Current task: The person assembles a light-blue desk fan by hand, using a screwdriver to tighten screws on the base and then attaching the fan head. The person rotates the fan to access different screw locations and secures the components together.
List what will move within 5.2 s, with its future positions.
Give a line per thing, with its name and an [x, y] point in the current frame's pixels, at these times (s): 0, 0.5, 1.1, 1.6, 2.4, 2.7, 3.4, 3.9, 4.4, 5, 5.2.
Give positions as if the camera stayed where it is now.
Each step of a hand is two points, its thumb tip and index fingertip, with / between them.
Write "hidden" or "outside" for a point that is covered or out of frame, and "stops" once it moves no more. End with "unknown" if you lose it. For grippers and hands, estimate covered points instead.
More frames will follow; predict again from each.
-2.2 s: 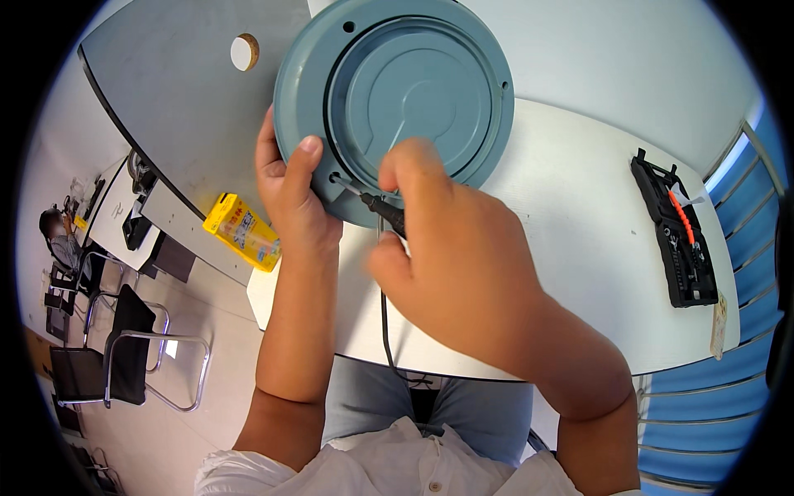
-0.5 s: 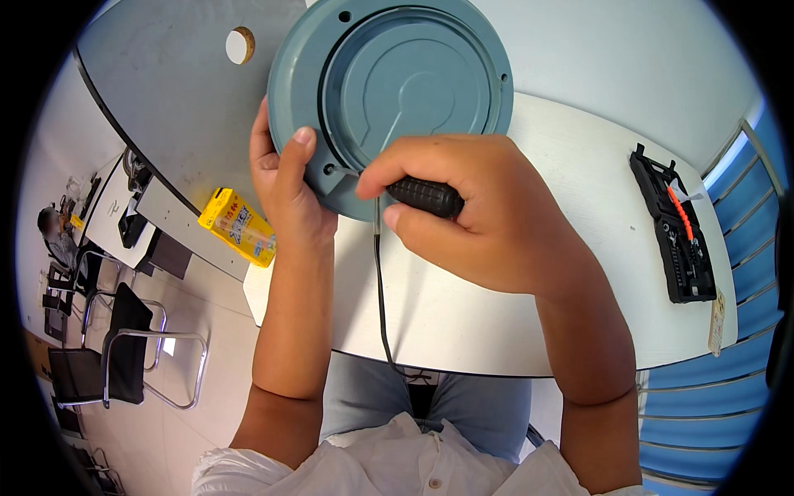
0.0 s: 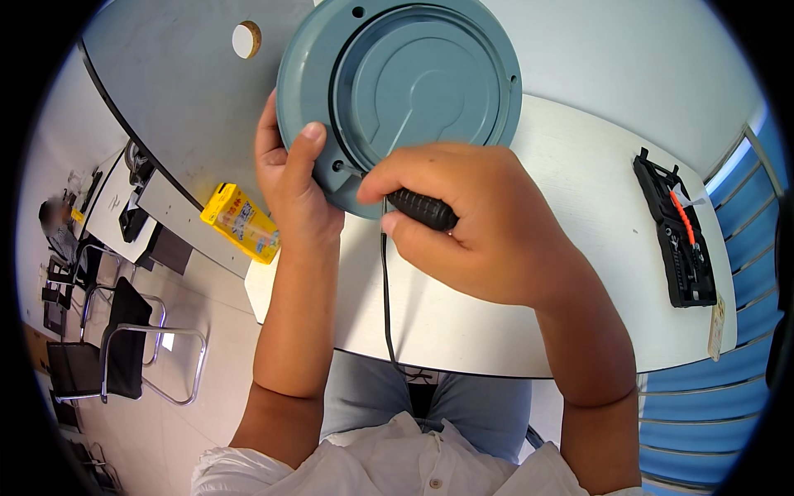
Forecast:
light-blue desk fan: [399, 92] [395, 95] [395, 94] [394, 96] [394, 95] [394, 95] [398, 96] [433, 115] [431, 133] [465, 114] [481, 122]
black-handled screwdriver: [403, 198] [404, 200] [400, 201] [377, 231] [399, 217] [399, 220] [397, 219] [420, 244] [410, 254] [481, 217] [502, 234]
left hand: [320, 122]/[294, 90] [319, 121]/[292, 88] [317, 122]/[291, 88] [316, 120]/[291, 89] [315, 122]/[291, 90] [316, 120]/[290, 89] [339, 126]/[306, 92] [359, 143]/[320, 97] [358, 170]/[313, 116] [380, 112]/[354, 63] [404, 120]/[370, 64]
right hand: [402, 217]/[387, 204] [408, 221]/[382, 206] [403, 225]/[380, 208] [390, 251]/[366, 231] [411, 238]/[382, 220] [410, 239]/[384, 221] [405, 229]/[384, 210] [414, 261]/[422, 231] [421, 285]/[425, 260] [494, 235]/[523, 210] [505, 261]/[534, 234]

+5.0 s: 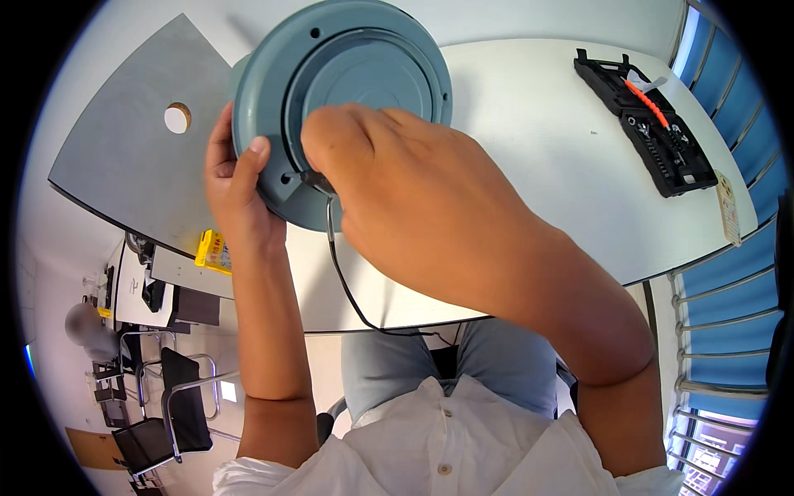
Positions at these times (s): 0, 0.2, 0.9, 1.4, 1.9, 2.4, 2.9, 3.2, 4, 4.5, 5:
light-blue desk fan: [337, 102] [349, 102] [320, 126] [305, 132] [284, 141] [283, 148] [290, 144] [295, 142] [298, 144] [301, 147] [305, 150]
black-handled screwdriver: [323, 185] [348, 190] [322, 235] [283, 252] [273, 271] [288, 280] [302, 276] [295, 286] [299, 283] [322, 292] [386, 281]
left hand: [261, 139]/[241, 108] [275, 137]/[249, 105] [241, 195]/[212, 167] [237, 211]/[213, 185] [223, 221]/[204, 196] [219, 222]/[201, 196] [229, 218]/[207, 193] [234, 214]/[210, 189] [237, 216]/[213, 191] [262, 217]/[234, 186] [313, 224]/[269, 189]
right hand: [351, 192]/[351, 164] [373, 209]/[373, 178] [368, 262]/[363, 251] [318, 291]/[318, 270] [284, 286]/[274, 263] [319, 300]/[290, 272] [322, 306]/[330, 287] [323, 313]/[303, 292] [325, 319]/[317, 304] [348, 326]/[331, 300] [386, 300]/[406, 280]

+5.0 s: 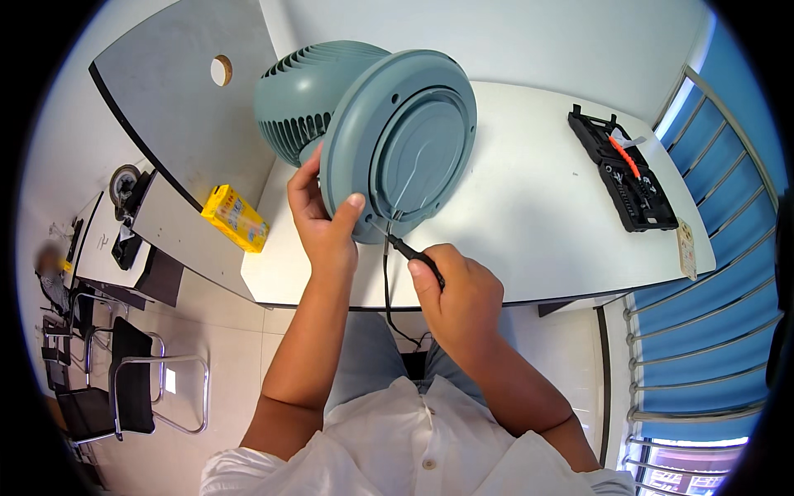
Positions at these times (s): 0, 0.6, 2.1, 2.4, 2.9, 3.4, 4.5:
light-blue desk fan: [366, 130] [365, 139] [365, 154] [378, 148] [390, 146] [397, 148] [393, 137]
black-handled screwdriver: [411, 253] [393, 271] [400, 287] [405, 265] [407, 264] [409, 254] [407, 240]
left hand: [359, 192]/[317, 155] [362, 174]/[326, 96] [346, 212]/[276, 139] [360, 182]/[312, 102] [362, 174]/[314, 96] [359, 178]/[302, 98] [353, 160]/[304, 89]
right hand: [406, 271]/[429, 254] [390, 291]/[408, 281] [400, 301]/[415, 292] [417, 257]/[413, 264] [403, 278]/[423, 274] [412, 273]/[424, 255] [410, 279]/[416, 252]

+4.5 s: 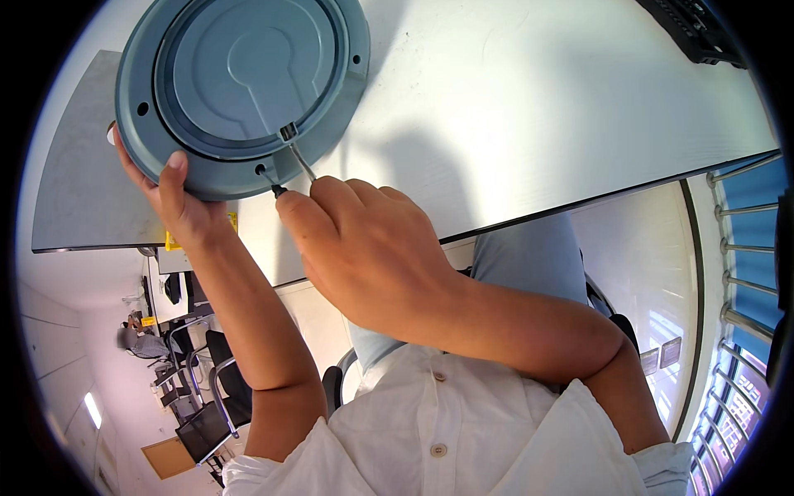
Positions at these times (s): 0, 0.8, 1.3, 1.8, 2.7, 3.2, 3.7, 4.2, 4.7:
light-blue desk fan: [242, 74] [238, 81] [236, 85] [237, 85] [248, 62] [253, 52] [250, 56] stops
black-handled screwdriver: [283, 197] [293, 207] [291, 203] [294, 207] [272, 175] [275, 148] [281, 161] [278, 162] [292, 169]
left hand: [183, 151]/[130, 124] [186, 161]/[131, 137] [187, 166]/[132, 144] [190, 169]/[134, 145] [183, 124]/[132, 101] [180, 106]/[137, 84] [180, 111]/[135, 89] [182, 122]/[137, 97] [182, 125]/[134, 103]
right hand: [321, 241]/[298, 208] [323, 240]/[321, 212] [311, 237]/[321, 208] [304, 244]/[332, 223] [300, 219]/[316, 192] [278, 182]/[324, 166] [312, 194]/[325, 168] [307, 209]/[325, 177] [297, 199]/[330, 169]

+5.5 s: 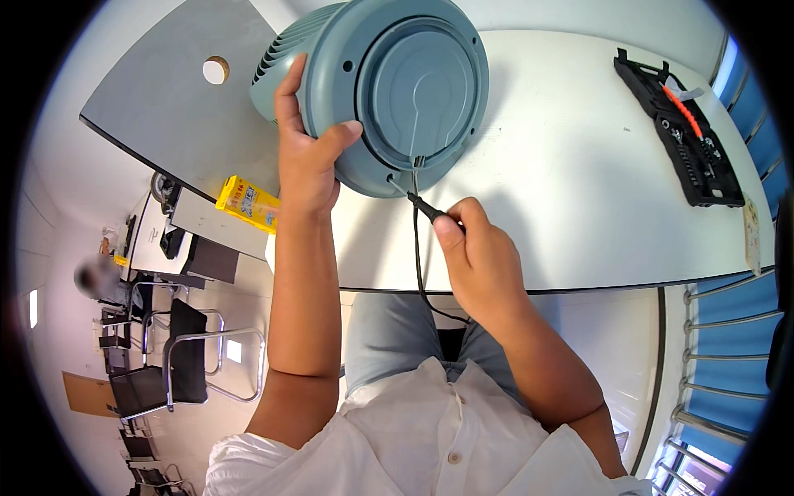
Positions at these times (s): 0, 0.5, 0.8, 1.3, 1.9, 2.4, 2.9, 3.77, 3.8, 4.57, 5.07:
light-blue desk fan: [375, 89] [351, 87] [336, 92] [322, 93] [314, 100] [315, 95] [345, 87] [332, 85] [328, 86] [327, 81] [330, 65]
black-handled screwdriver: [431, 212] [438, 214] [435, 215] [434, 218] [440, 215] [444, 221] [658, 120] [630, 125] [630, 125] [598, 110] [387, 141]
small metal screw: [627, 129] [627, 129] [627, 129] [627, 129] [627, 129] [627, 129] [627, 129] hidden hidden hidden [336, 106]
left hand: [358, 124]/[306, 60] [359, 129]/[313, 62] [357, 136]/[316, 66] [359, 139]/[320, 69] [363, 139]/[326, 66] [367, 158]/[322, 85] [344, 162]/[301, 99] [356, 158]/[300, 96] [361, 156]/[301, 93] [368, 104]/[328, 34] [350, 125]/[314, 52]
right hand: [429, 226]/[455, 220] [440, 235]/[452, 221] [430, 233]/[448, 225] [446, 213]/[443, 234] [439, 230]/[453, 219] [450, 214]/[441, 231] [644, 124]/[653, 131] [629, 128]/[630, 128] [631, 128]/[631, 128] [592, 112]/[593, 107] [380, 130]/[351, 115]

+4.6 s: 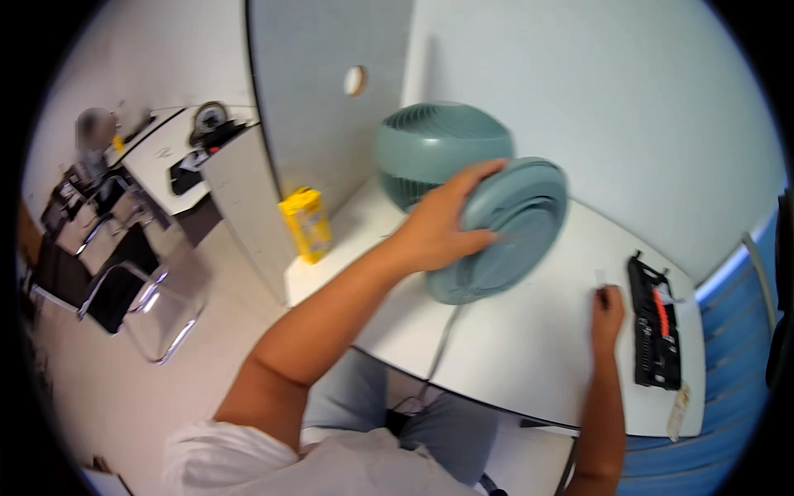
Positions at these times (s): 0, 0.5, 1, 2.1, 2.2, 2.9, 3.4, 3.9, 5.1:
light-blue desk fan: [474, 198] [485, 189] [461, 182] [457, 187] [456, 187] [463, 187] [482, 202] [492, 218] [490, 218]
black-handled screwdriver: [603, 296] [491, 275] [506, 251] [495, 247] [493, 248] [475, 269] [458, 304] [525, 267] [543, 262]
left hand: [492, 239]/[497, 162] [472, 246]/[478, 167] [475, 256]/[482, 177] [469, 260]/[476, 176] [467, 260]/[475, 177] [472, 260]/[464, 180] [457, 255]/[443, 175] [463, 253]/[437, 166] [466, 239]/[431, 156]
right hand: [598, 296]/[601, 293] [484, 260]/[485, 245] [501, 244]/[495, 232] [494, 241]/[492, 231] [494, 242]/[490, 231] [476, 266]/[477, 237] [475, 310]/[472, 246] [535, 291]/[546, 286] [540, 292]/[549, 284]

